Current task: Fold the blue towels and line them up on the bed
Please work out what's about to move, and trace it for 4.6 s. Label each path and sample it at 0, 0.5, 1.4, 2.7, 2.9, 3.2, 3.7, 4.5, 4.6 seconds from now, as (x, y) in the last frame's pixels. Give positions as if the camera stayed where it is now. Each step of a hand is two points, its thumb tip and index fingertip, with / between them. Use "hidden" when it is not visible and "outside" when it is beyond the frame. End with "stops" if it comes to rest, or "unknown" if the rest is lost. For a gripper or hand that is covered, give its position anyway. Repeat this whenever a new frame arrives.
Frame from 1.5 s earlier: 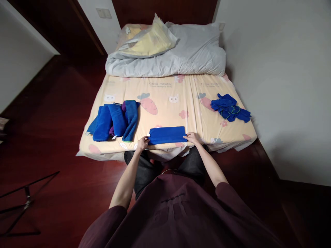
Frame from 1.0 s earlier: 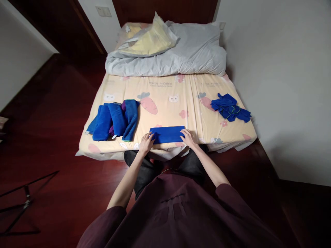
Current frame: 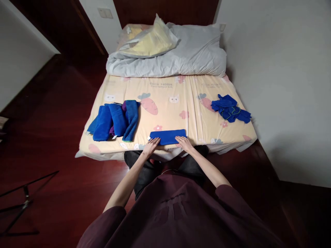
blue towel: (168, 137) (168, 136) (167, 134) (166, 132) (162, 129) (150, 124) (133, 122) stops
left hand: (154, 145)/(161, 139) (154, 142)/(156, 137) (151, 133)/(150, 132) (155, 128)/(154, 130) (152, 121)/(151, 122) (149, 116)/(148, 112) (136, 118)/(133, 112) (136, 122)/(132, 117) (137, 122)/(131, 114)
right hand: (179, 143)/(174, 139) (180, 139)/(178, 135) (182, 131)/(182, 130) (177, 137)/(174, 131) (171, 136)/(170, 131) (156, 134)/(155, 126) (134, 130)/(137, 123) stops

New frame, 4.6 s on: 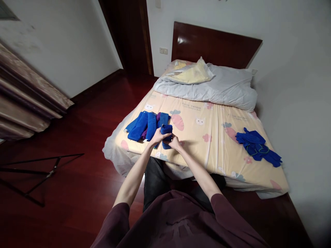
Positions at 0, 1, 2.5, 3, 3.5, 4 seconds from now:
blue towel: (167, 134) (163, 127) (164, 131) stops
blue towel: (250, 138) (250, 138) (257, 131) (227, 140) (216, 155) (196, 168)
left hand: (171, 135)/(168, 127) (174, 143)/(173, 142) unknown
right hand: (163, 141)/(167, 134) (160, 159)/(161, 150) (264, 127)/(271, 118) (246, 140)/(251, 123) (222, 151)/(225, 142) (233, 169)/(231, 168)

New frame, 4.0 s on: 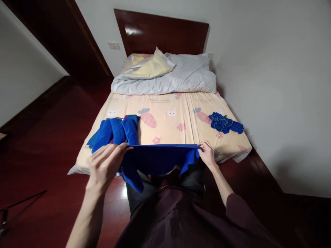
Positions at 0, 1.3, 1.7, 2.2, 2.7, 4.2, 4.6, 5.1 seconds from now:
blue towel: (160, 158) (172, 152) (177, 153) (175, 153) (183, 125) (179, 139) (181, 137) (181, 137)
left hand: (128, 150)/(130, 147) (119, 145)/(117, 141) (118, 147)/(122, 143) (120, 142)/(123, 142) (131, 114)/(135, 113) (146, 151)/(150, 150) (163, 143)/(164, 137) (162, 145)/(163, 138)
right hand: (200, 147)/(198, 146) (244, 149)/(242, 146) (247, 153)/(248, 151) (243, 145)/(244, 144) (235, 118)/(236, 118) (206, 145)/(204, 142) (167, 142)/(166, 136) (172, 143)/(171, 137)

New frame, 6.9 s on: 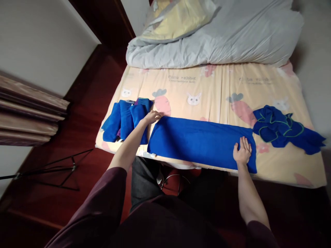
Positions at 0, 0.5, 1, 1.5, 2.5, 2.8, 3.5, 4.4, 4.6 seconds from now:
left hand: (160, 117)/(162, 117) (157, 114)/(158, 113) (171, 126)/(171, 118) (169, 124)/(167, 117) (169, 124)/(167, 116) (169, 124)/(167, 116) (158, 143)/(156, 134) (158, 182)/(158, 183) (156, 184)/(154, 190)
right hand: (237, 144)/(240, 137) (236, 144)/(240, 137) (237, 144)/(240, 137) (237, 144)/(238, 137) (234, 133)/(235, 126) (245, 133)/(248, 126) (240, 155)/(243, 147) (204, 185)/(202, 181) (196, 173)/(196, 170)

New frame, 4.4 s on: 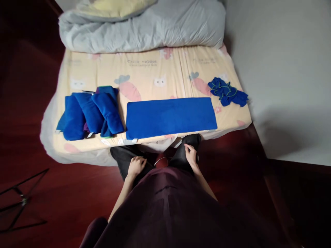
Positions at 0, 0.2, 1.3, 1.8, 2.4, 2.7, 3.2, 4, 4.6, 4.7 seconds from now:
blue towel: (172, 117) (172, 117) (172, 118) (172, 117) (172, 116) (172, 116) (173, 116) (182, 72) (173, 78) (171, 80)
left hand: (146, 159)/(147, 162) (146, 161)/(145, 167) (173, 106)/(175, 104) (174, 99)/(175, 98) (175, 97)/(175, 96) (174, 97)/(175, 96) (172, 93)/(174, 91) outside outside outside
right hand: (185, 146)/(183, 144) (177, 139)/(176, 138) (178, 133)/(175, 132) (173, 137)/(175, 131) (178, 133)/(176, 133) (178, 134)/(177, 134) (178, 133)/(177, 136) (255, 58)/(257, 51) (295, 11)/(295, 4) (285, 28)/(287, 20)

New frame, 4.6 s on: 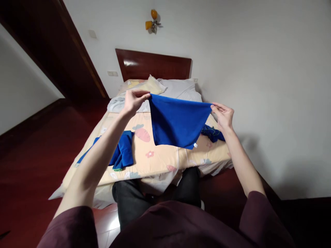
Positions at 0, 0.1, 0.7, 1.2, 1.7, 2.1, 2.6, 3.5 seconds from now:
blue towel: (177, 122) (177, 123) (170, 138) (164, 130) (161, 146) (162, 148) (162, 148) (162, 154)
left hand: (153, 94)/(148, 93) (151, 97)/(147, 95) (138, 119)/(137, 117) (144, 115)/(142, 114) (145, 160)/(143, 159) (145, 164)/(144, 162) (146, 167)/(145, 166) (146, 169)/(142, 170)
right hand: (210, 105)/(212, 103) (210, 108)/(212, 106) (204, 124)/(206, 121) (185, 117)/(188, 116) (178, 156)/(179, 156) (177, 158)/(180, 158) (178, 160)/(181, 159) (179, 162)/(182, 162)

